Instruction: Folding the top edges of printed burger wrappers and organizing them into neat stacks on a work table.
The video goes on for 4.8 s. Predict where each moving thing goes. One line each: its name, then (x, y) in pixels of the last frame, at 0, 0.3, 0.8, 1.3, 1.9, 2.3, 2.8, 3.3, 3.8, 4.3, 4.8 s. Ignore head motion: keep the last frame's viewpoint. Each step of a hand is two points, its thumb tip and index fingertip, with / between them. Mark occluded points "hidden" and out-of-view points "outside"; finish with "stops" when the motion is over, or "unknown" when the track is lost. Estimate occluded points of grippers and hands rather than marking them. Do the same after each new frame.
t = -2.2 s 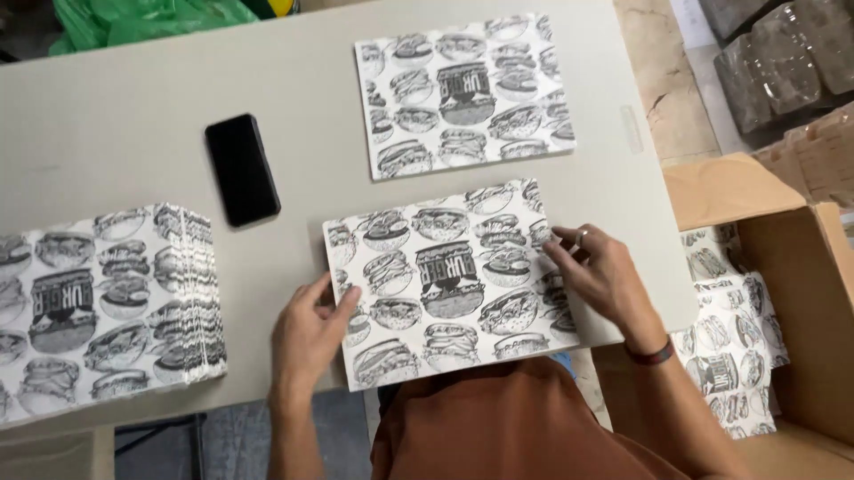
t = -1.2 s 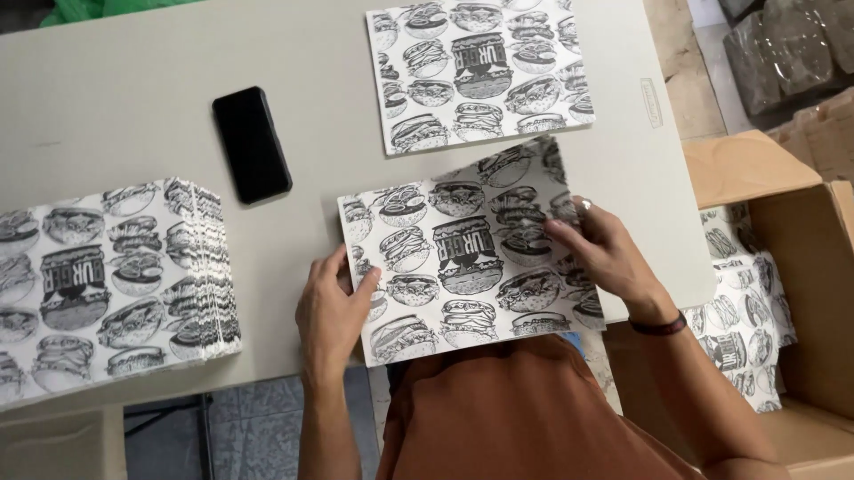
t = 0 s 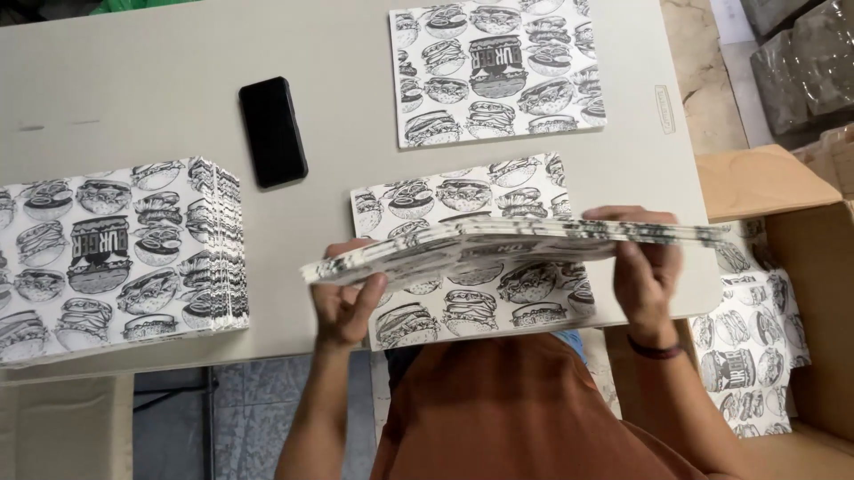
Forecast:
batch of burger-print wrappers: (500, 245) (502, 236) (489, 253) (467, 253) (493, 272) (492, 275) (476, 281) (476, 284) (473, 289) (475, 280) (473, 272)
left hand: (386, 277)/(376, 246) (386, 269)/(383, 247) (404, 243)/(399, 227) (387, 261)/(371, 244) (420, 277)/(428, 238) (409, 293)/(432, 271) (401, 266)/(391, 273) (398, 265)/(380, 268) (394, 263)/(385, 276) (393, 262)/(387, 262) (389, 267)/(377, 278)
right hand: (627, 238)/(621, 220) (613, 226)/(622, 200) (570, 233)/(586, 222) (521, 319)/(499, 297) (568, 236)/(566, 215) (576, 225)/(590, 198) (564, 246)/(538, 206) (545, 236)/(519, 221) (552, 228)/(522, 218) (550, 191)/(545, 182) (552, 176)/(559, 192)

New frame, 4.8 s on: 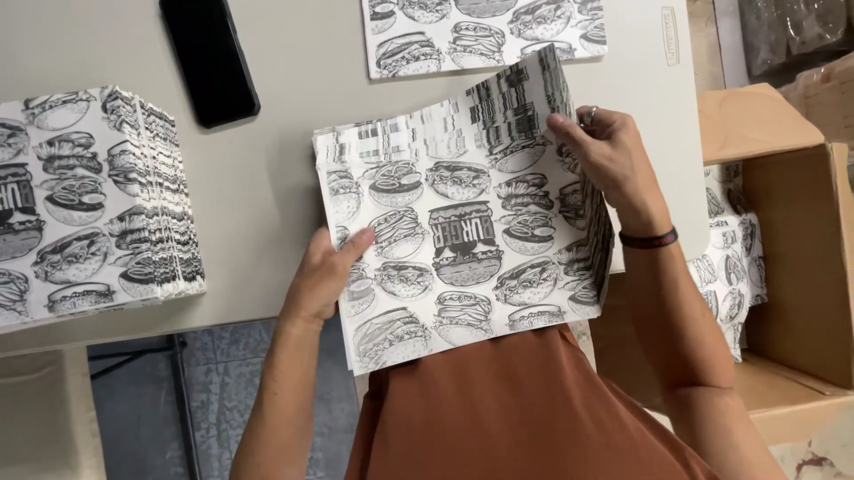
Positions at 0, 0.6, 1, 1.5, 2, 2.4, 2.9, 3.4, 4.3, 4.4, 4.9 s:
batch of burger-print wrappers: (462, 229) (456, 230) (455, 224) (450, 224) (447, 217) (449, 215) (495, 167) (471, 165) (471, 136) (485, 150) (465, 210)
left hand: (368, 226)/(353, 238) (348, 238)/(350, 241) (347, 242)/(351, 244) (336, 250)/(344, 247) (330, 252)/(335, 248) (343, 241)/(346, 225) (327, 248)/(318, 195) (346, 241)/(320, 192) (353, 196)/(305, 161) (338, 188)/(342, 163) (370, 211)/(341, 196)
right hand: (551, 118)/(557, 137) (569, 117)/(552, 134) (542, 123)/(564, 151) (563, 136)/(556, 152) (543, 132)/(555, 149) (622, 97)/(537, 143) (641, 188)/(674, 147) (595, 186)/(607, 148) (630, 145)/(634, 138) (643, 130)/(643, 113) (562, 173)/(576, 157)

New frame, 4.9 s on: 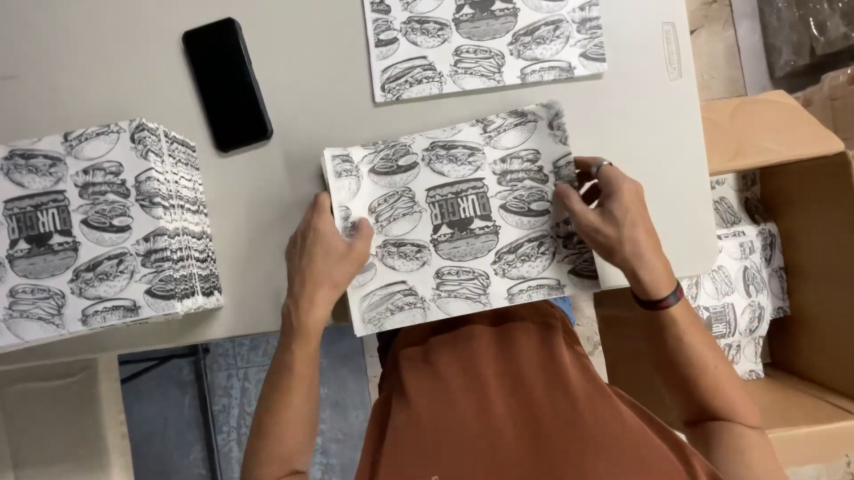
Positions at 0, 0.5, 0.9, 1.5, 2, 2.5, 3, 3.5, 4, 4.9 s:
batch of burger-print wrappers: (462, 220) (461, 216) (461, 220) (456, 238) stops
batch of burger-print wrappers: (486, 33) (486, 33) (486, 33) (486, 33) (476, 17) (473, 21) (474, 16) outside outside (603, 88)
left hand: (367, 223)/(341, 209) (360, 224)/(336, 191) (506, 153)/(482, 98) (421, 14)/outside outside outside outside outside outside (459, 73)/(465, 59)
right hand: (557, 182)/(571, 166) (563, 185)/(572, 172) (510, 320)/(494, 282) (582, 93)/(594, 57) (575, 55)/(585, 45) (575, 53)/(578, 49) (576, 55)/(581, 47) (608, 10)/outside outside (792, 72)/(778, 68)

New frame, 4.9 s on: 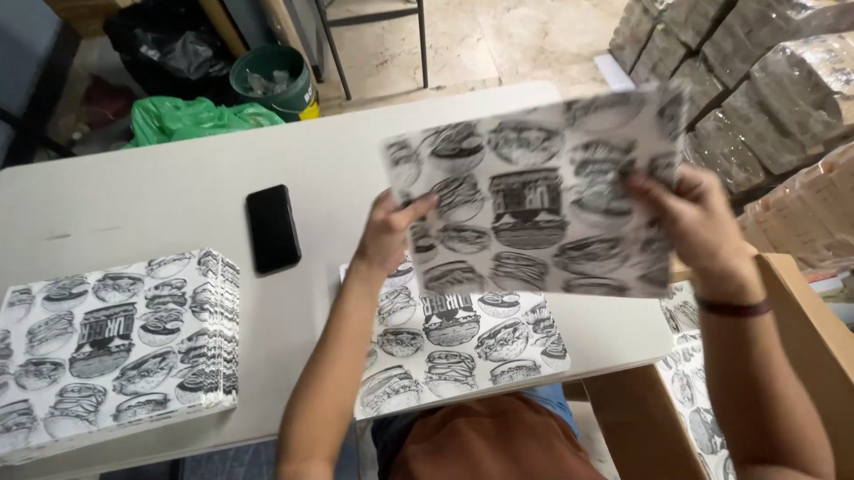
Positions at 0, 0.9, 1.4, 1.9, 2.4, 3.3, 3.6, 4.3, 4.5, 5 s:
batch of burger-print wrappers: (530, 203) (473, 295) (458, 297) (450, 255) (453, 243) (449, 308) stops
left hand: (434, 196)/(438, 190) (358, 349)/(352, 327) (359, 327)/(356, 317) (366, 302)/(354, 286) (357, 316)/(351, 307) (360, 312)/(323, 279) (470, 253)/(480, 213) (487, 249)/(492, 238) (480, 252)/(493, 241) (483, 255)/(497, 241)
right hand: (633, 184)/(628, 184) (585, 268)/(581, 263) (543, 272)/(538, 269) (550, 256)/(539, 244) (552, 247)/(542, 236) (529, 291)/(528, 299) (524, 289)/(523, 288) (531, 286)/(528, 285) (537, 274)/(533, 294) (502, 227)/(499, 221)

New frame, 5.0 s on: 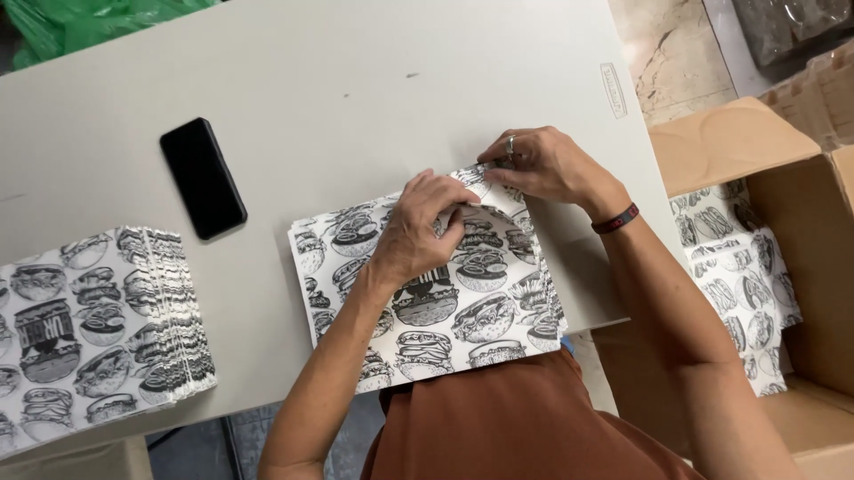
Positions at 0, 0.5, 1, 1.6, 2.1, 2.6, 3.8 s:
left hand: (462, 217)/(479, 201) (463, 222)/(477, 214) (438, 203)/(459, 224) (458, 207)/(461, 195) (459, 198)/(447, 220) (458, 197)/(446, 219) (464, 187)/(448, 208)
right hand: (485, 180)/(483, 165) (485, 170)/(483, 165) (519, 202)/(496, 179) (512, 199)/(493, 181) (514, 204)/(486, 185) (508, 217)/(492, 166) (527, 276)/(516, 196)

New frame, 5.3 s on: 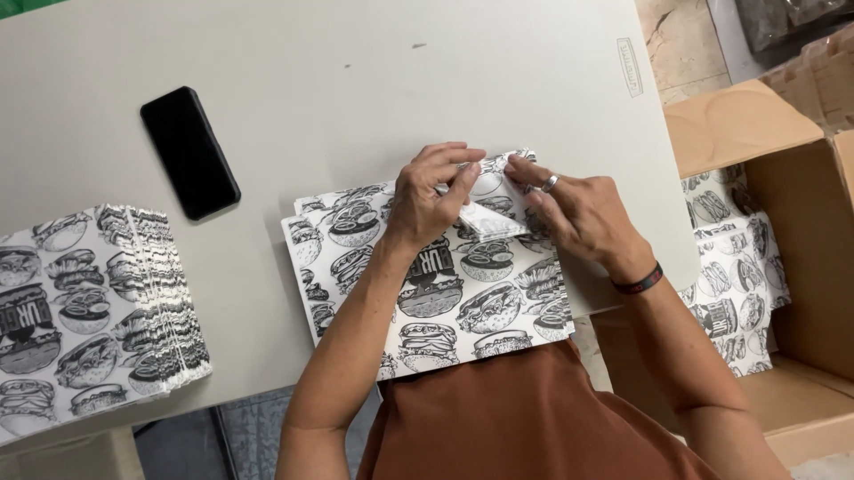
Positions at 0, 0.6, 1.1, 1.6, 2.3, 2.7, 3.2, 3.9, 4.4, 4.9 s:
left hand: (477, 167)/(465, 201) (467, 164)/(459, 200) (480, 177)/(465, 201) (478, 179)/(477, 177) (485, 183)/(466, 192) (483, 177)/(467, 205) (486, 185)/(472, 187) (485, 180)/(463, 196) (482, 177)/(464, 204) (481, 177)/(468, 173)
right hand: (533, 190)/(507, 157) (565, 181)/(536, 143) (543, 212)/(515, 162) (567, 188)/(537, 140) (574, 192)/(545, 139) (556, 188)/(528, 147) (576, 186)/(544, 138) (545, 198)/(513, 153) (558, 183)/(531, 143) (578, 185)/(545, 137)

